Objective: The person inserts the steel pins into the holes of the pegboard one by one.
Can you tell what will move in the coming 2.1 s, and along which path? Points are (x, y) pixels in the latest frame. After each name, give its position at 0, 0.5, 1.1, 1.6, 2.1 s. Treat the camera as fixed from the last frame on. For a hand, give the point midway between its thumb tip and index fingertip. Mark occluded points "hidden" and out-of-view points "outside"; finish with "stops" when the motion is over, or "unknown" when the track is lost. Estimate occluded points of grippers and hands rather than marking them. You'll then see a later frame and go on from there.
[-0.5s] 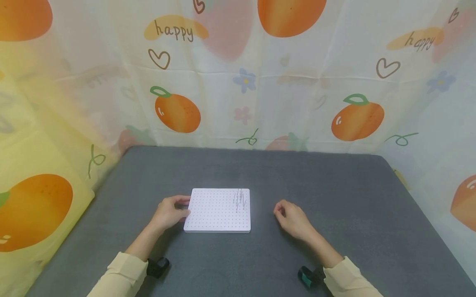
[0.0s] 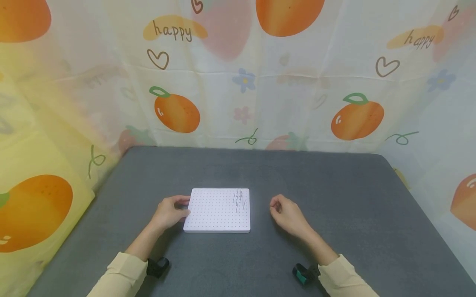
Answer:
right hand: (267, 207) (258, 202) (249, 203) (243, 207) (239, 210)

